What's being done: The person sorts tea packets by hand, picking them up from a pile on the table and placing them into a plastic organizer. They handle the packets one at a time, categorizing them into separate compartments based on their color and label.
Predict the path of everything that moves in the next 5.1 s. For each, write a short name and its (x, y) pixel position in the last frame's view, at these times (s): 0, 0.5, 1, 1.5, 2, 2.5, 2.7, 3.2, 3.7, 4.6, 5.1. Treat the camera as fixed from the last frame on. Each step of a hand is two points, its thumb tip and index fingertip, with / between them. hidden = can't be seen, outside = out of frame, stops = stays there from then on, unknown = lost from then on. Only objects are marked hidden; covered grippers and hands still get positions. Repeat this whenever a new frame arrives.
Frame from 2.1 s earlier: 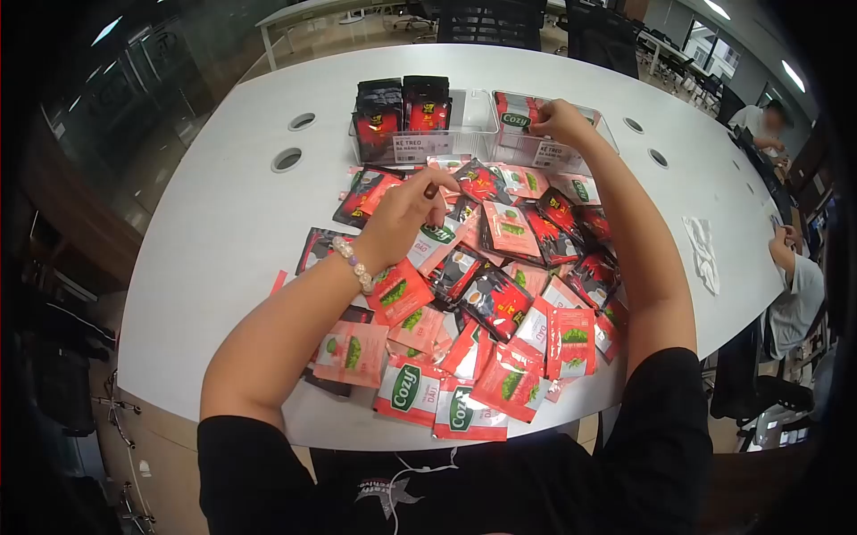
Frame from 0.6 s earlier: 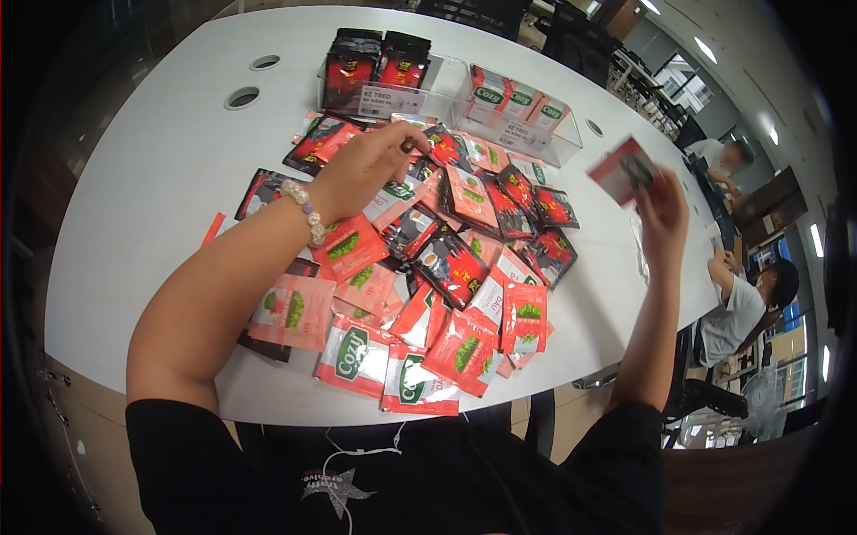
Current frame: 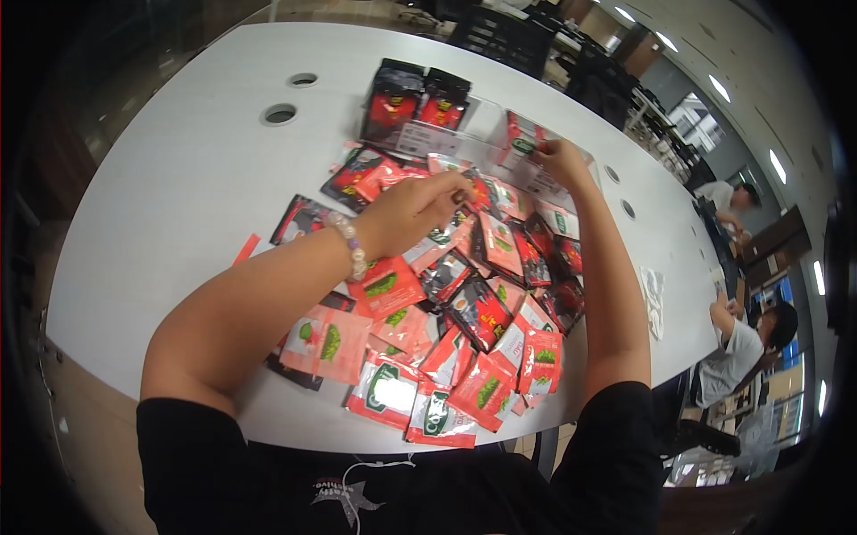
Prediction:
pink Cozy tea packet: (541, 362) (541, 362) (546, 350) (552, 358) (612, 336) (617, 158) (571, 127) (521, 144) (547, 163) stops
pink Cozy tea packet: (501, 245) (501, 245) (501, 245) (501, 245) (501, 245) (501, 245) (501, 245) (501, 245) (501, 245) (587, 163) (571, 163)
right hand: (536, 155)/(536, 156) (545, 189)/(554, 176) (527, 402)/(535, 357) (542, 386)/(542, 357) (621, 347)/(630, 337) (635, 171)/(634, 160) (586, 135)/(585, 126) (532, 150)/(539, 148) (540, 172)/(543, 150) (599, 164)/(593, 147) (588, 162)/(589, 156)

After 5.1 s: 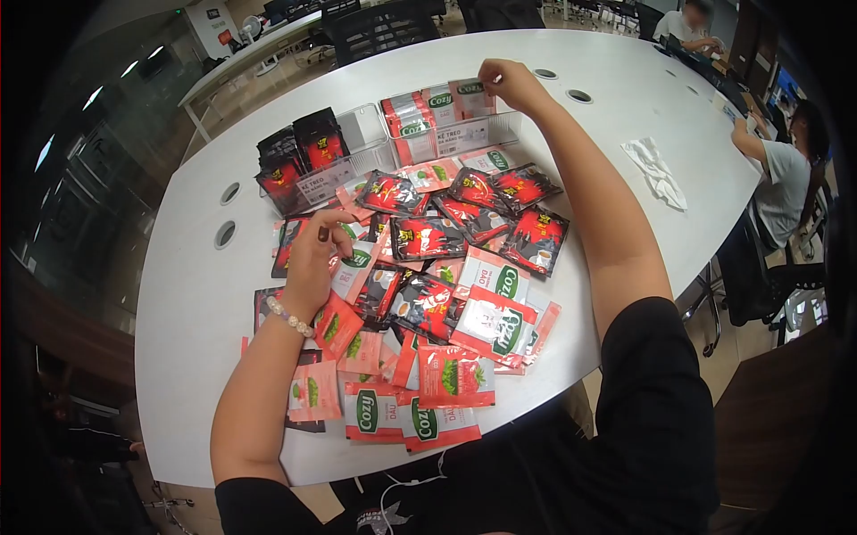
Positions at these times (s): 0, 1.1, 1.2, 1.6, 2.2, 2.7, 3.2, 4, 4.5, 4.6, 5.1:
black and red packet: (391, 193) (385, 194) (385, 194) (380, 173) (314, 135) (313, 148) (314, 146) stops
pink Cozy tea packet: hidden hidden hidden hidden hidden hidden hidden (368, 128) (473, 39) (468, 50) (450, 104)
right hand: (484, 85)/(481, 79) (386, 200)/(383, 170) (384, 204)/(374, 169) (384, 165)/(379, 155) (325, 121)/(332, 114) (326, 170)/(328, 147) (317, 158)/(325, 133) (387, 126)/(358, 116) (478, 49)/(474, 27) (475, 59)/(471, 40) (464, 106)/(464, 103)

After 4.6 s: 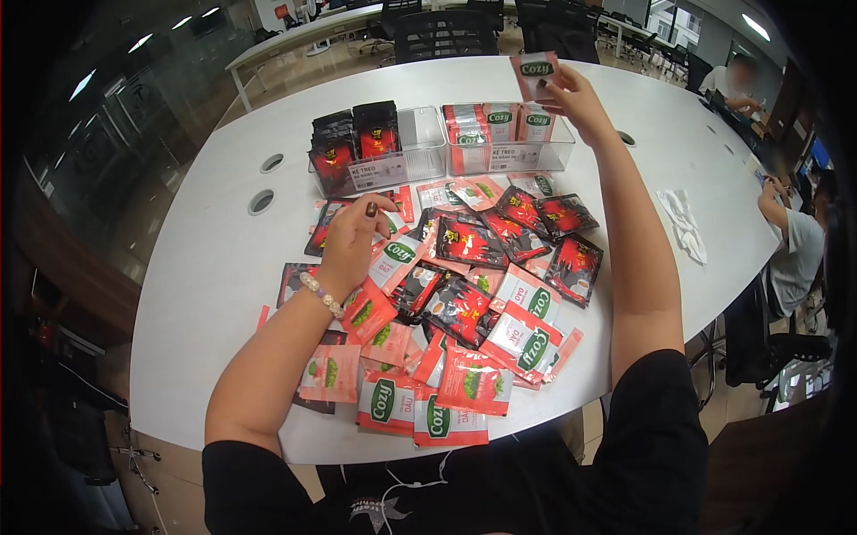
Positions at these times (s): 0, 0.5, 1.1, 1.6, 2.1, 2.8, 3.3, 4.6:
pink Cozy tea packet: (537, 76) (506, 123) stops
black and red packet: (522, 210) (522, 210) (522, 210) (523, 208) (522, 189) (369, 141) stops
black and red packet: (566, 215) (566, 215) (566, 215) (566, 215) (566, 215) (566, 215) (552, 215) (528, 143)
left hand: (375, 205)/(393, 213) (375, 213)/(391, 214) (378, 207)/(394, 215) (379, 207)/(396, 217) (384, 209)/(400, 219) (389, 226)/(400, 226) (386, 215)/(399, 223) (395, 230)/(401, 216)
right hand: (542, 86)/(540, 67) (520, 128)/(520, 124) (514, 120)/(524, 129) (523, 184)/(517, 156) (512, 165)/(508, 156) (378, 138)/(376, 126) (533, 235)/(528, 193) (531, 150)/(524, 140)

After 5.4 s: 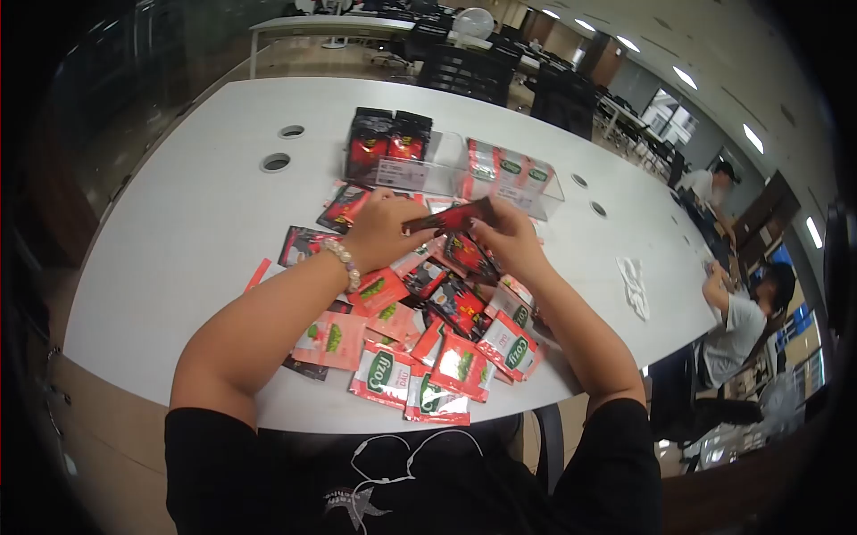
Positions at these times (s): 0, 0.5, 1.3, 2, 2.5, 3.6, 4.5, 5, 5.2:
black and red packet: (451, 218) (406, 149) stops
pink Cozy tea packet: (262, 274) (262, 274) (273, 303) (472, 117) (481, 181) (495, 180) hidden hidden hidden
pink Cozy tea packet: hidden hidden (392, 219) (392, 219) (392, 219) (511, 142) (500, 164) (457, 175) (514, 154)
black and red packet: (344, 206) (344, 206) (344, 206) (344, 206) (344, 206) (365, 200) (365, 154) (366, 174) (366, 181)
left hand: (431, 231)/(427, 220) (421, 213)/(432, 190) (115, 45)/outside (196, 35)/outside (372, 74)/(389, 75) (380, 205)/(373, 182) (373, 174)/(368, 166) (410, 192)/(408, 178) (381, 201)/(367, 173)
right hand: (468, 224)/(465, 215) (421, 150)/(419, 145) (286, 316)/(252, 278) (490, 121)/(488, 116) (503, 177)/(498, 175) (531, 146)/(527, 132) (508, 171)/(499, 149) (485, 172)/(478, 160) (535, 156)/(532, 150)

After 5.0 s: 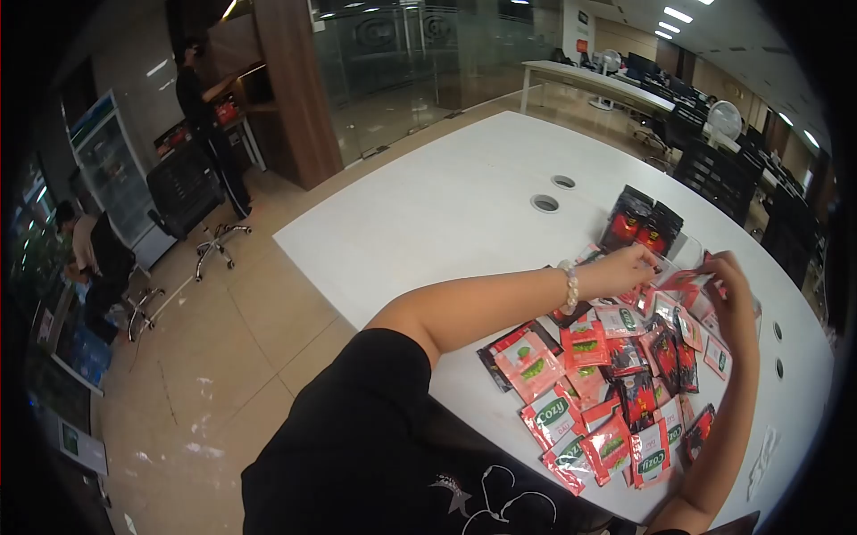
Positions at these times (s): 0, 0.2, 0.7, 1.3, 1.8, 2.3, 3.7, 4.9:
pink Cozy tea packet: (688, 281) (735, 280) (706, 293) (708, 290) hidden hidden hidden hidden
black and red packet: (619, 249) (617, 255) (610, 271) (638, 280) (671, 291) (677, 267) (620, 228) (621, 226)
black and red packet: (562, 302) (562, 302) (562, 302) (562, 302) (562, 302) (562, 302) (562, 302) (543, 301)
left hand: (649, 280)/(651, 267) (623, 277)/(620, 248) (605, 289)/(601, 257) (611, 260)/(617, 252) (665, 297)/(674, 275) (670, 312)/(681, 240) (593, 209)/(590, 190) (579, 200)/(579, 189)
right hand: (710, 287)/(708, 274) (750, 288)/(749, 282) (725, 300)/(724, 288) (723, 286)/(721, 268) (683, 302)/(685, 286) (679, 283)/(670, 260) (629, 229)/(631, 219) (559, 313)/(576, 297)

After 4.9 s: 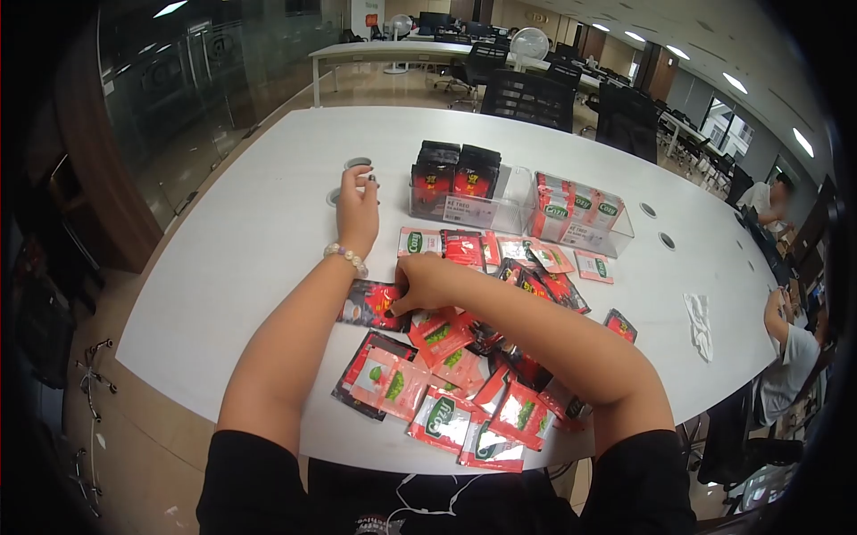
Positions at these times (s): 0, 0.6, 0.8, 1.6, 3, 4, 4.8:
black and red packet: (375, 305) (550, 137) (524, 154) (512, 179) (518, 179) hidden hidden
black and red packet: (462, 249) (462, 249) (462, 249) (462, 249) (457, 237) (510, 174) (521, 177)
pink Cozy tea packet: (419, 243) (419, 243) (419, 243) (419, 243) (426, 240) (432, 239) (470, 223)
left hand: (372, 182)/(369, 170) (369, 184)/(370, 178) (374, 185)/(375, 181) (399, 198)/(397, 185) (430, 255)/(431, 225) (440, 254)/(435, 218) (463, 211)/(466, 204)
right hand: (397, 310)/(408, 283) (555, 119)/(560, 105) (522, 141)/(521, 128) (512, 181)/(508, 155) (463, 262)/(456, 251) (515, 171)/(510, 152) (488, 241)/(496, 205)

